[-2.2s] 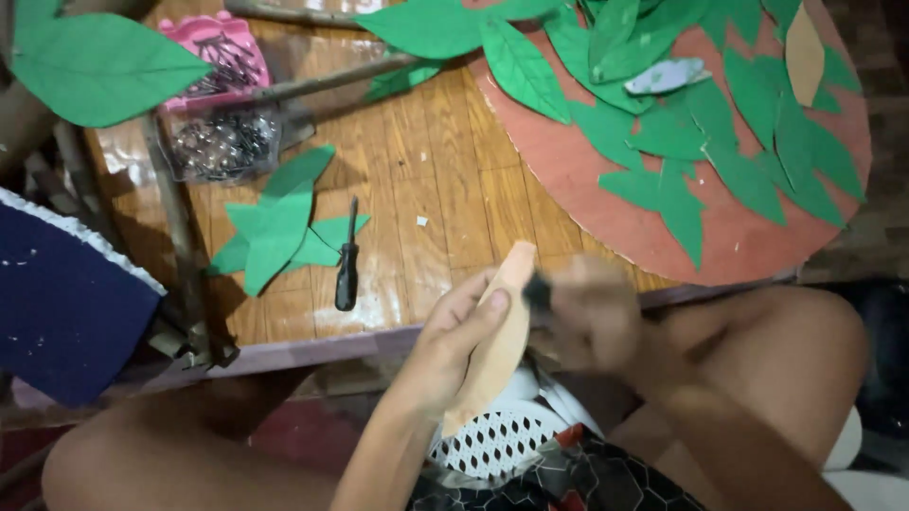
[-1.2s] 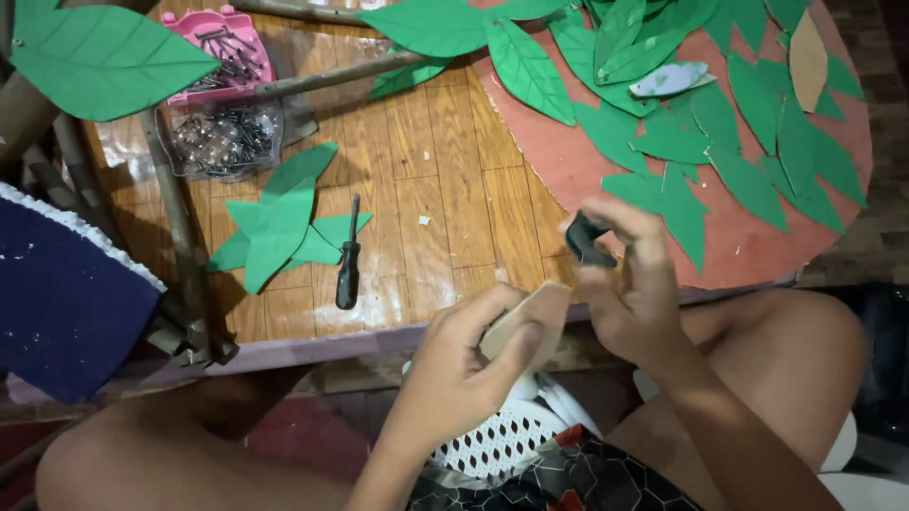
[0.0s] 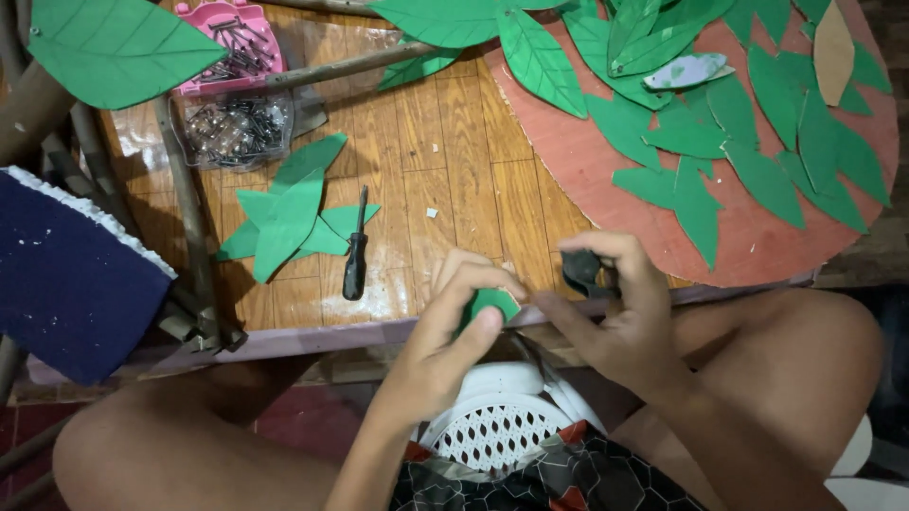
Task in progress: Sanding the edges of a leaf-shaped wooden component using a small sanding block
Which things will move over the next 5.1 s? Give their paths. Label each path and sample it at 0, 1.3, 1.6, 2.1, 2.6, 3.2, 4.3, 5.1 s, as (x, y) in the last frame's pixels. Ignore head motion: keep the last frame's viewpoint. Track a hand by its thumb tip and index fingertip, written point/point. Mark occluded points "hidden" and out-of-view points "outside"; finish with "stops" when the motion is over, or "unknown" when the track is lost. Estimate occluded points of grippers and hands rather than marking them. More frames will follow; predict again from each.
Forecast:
green and tan wooden leaf: (491, 305) (481, 307) (475, 296) (469, 297) (474, 299) (486, 304) (483, 307) (471, 303)
small black folded sandpaper: (587, 273) (514, 288) (551, 284) (530, 285) (526, 274) (530, 274) (530, 276) (538, 290)
left hand: (500, 315)/(520, 301) (510, 307)/(515, 315) (504, 291)/(508, 292) (500, 285)/(506, 284) (508, 297)/(510, 292) (517, 302)/(521, 303) (515, 308)/(515, 306) (503, 302)/(503, 294)
right hand: (546, 302)/(570, 246) (523, 303)/(515, 286) (540, 303)/(540, 281) (523, 301)/(531, 268) (533, 294)/(527, 275) (536, 287)/(554, 269) (539, 296)/(533, 273) (547, 310)/(550, 286)

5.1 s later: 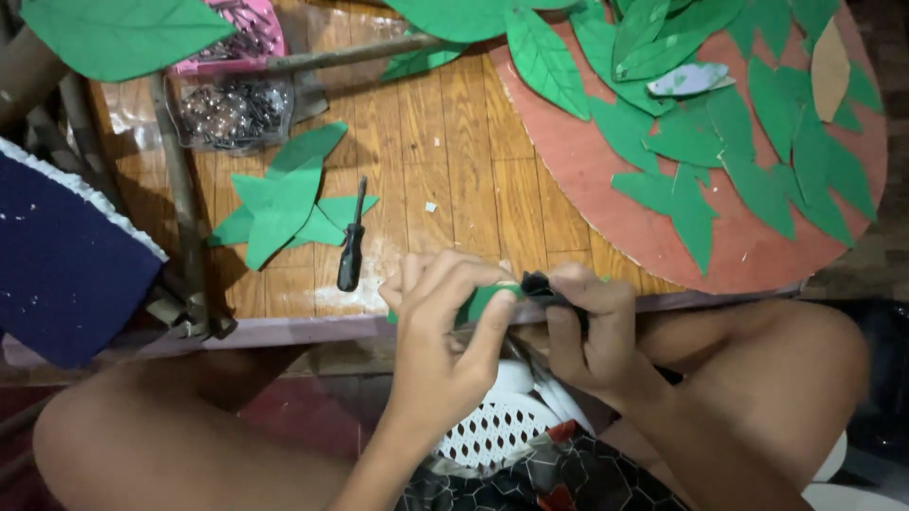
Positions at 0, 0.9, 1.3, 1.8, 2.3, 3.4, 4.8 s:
small black folded sandpaper: (543, 288) (548, 284) (545, 283) (545, 286) (578, 291) (555, 301) (520, 270)
left hand: (513, 300)/(512, 292) (511, 302)/(516, 295) (517, 305)/(523, 298) (509, 301)/(514, 293) (502, 297)/(502, 282) (526, 310)/(534, 293) (517, 290)/(503, 271)
right hand: (551, 309)/(556, 285) (554, 302)/(563, 281) (547, 301)/(537, 285) (561, 298)/(563, 270) (549, 308)/(558, 276) (526, 336)/(564, 291) (516, 286)/(526, 263)

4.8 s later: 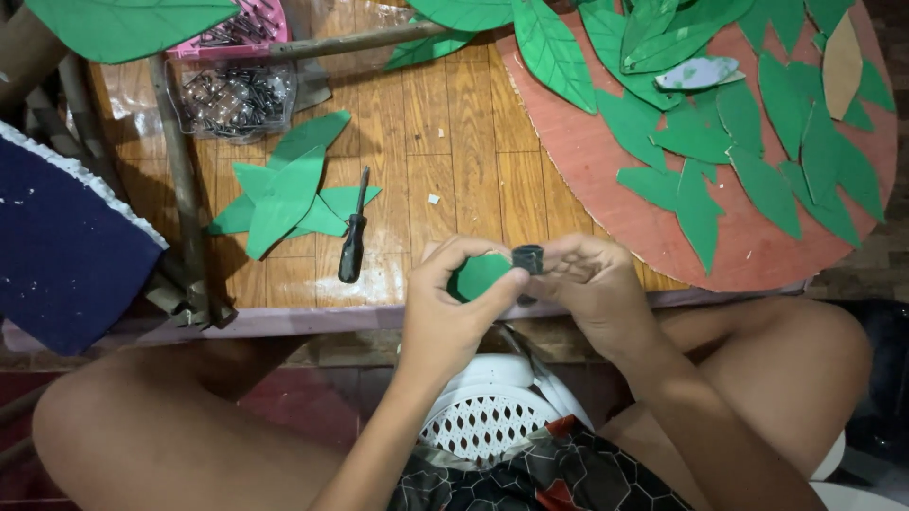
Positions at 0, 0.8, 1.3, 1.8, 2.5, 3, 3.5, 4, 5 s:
green and tan wooden leaf: (480, 277) (473, 275) (476, 284) (485, 282) (501, 266) (549, 301) (500, 324) (495, 320) (504, 320)
small black folded sandpaper: (528, 261) (561, 255) (524, 266) (523, 258) (527, 259) (583, 257) (580, 244) (523, 278) (522, 286)
left hand: (526, 280)/(513, 261) (505, 268)/(508, 260) (512, 270)/(514, 266) (516, 276)/(515, 266) (511, 256)/(508, 258) (548, 293)/(548, 266) (506, 269)/(512, 274) stops
right hand: (523, 278)/(534, 255) (548, 261)/(568, 258) (527, 259)/(522, 261) (538, 257)/(531, 257) (542, 264)/(518, 255) (557, 272)/(590, 252) (565, 252)/(592, 238) (531, 281)/(522, 274) (531, 294)/(514, 282)

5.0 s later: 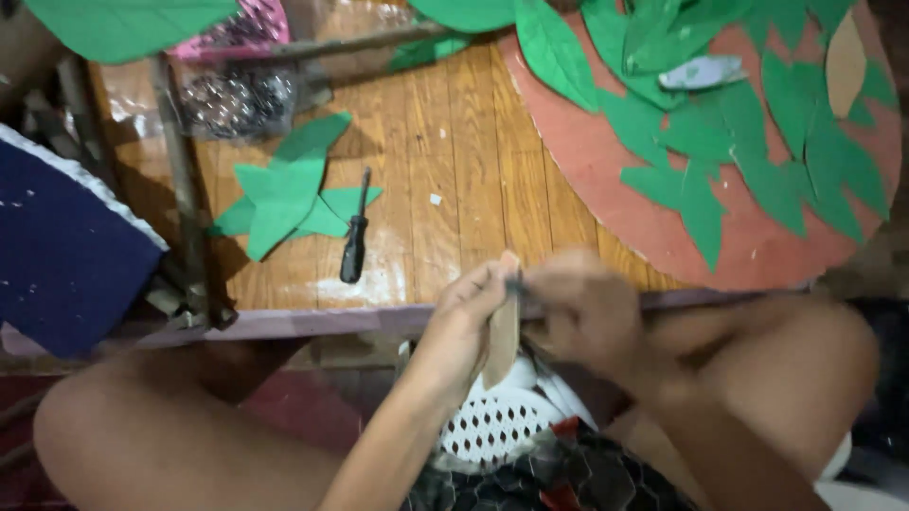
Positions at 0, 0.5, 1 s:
green and tan wooden leaf: (503, 326) (497, 328) (519, 345)
small black folded sandpaper: (520, 291) (513, 327) (535, 275)
left hand: (498, 271)/(512, 286) (497, 268)/(506, 284) (528, 287)/(546, 305)
right hand: (530, 299)/(513, 287) (527, 314)/(512, 309) (544, 273)/(545, 266)

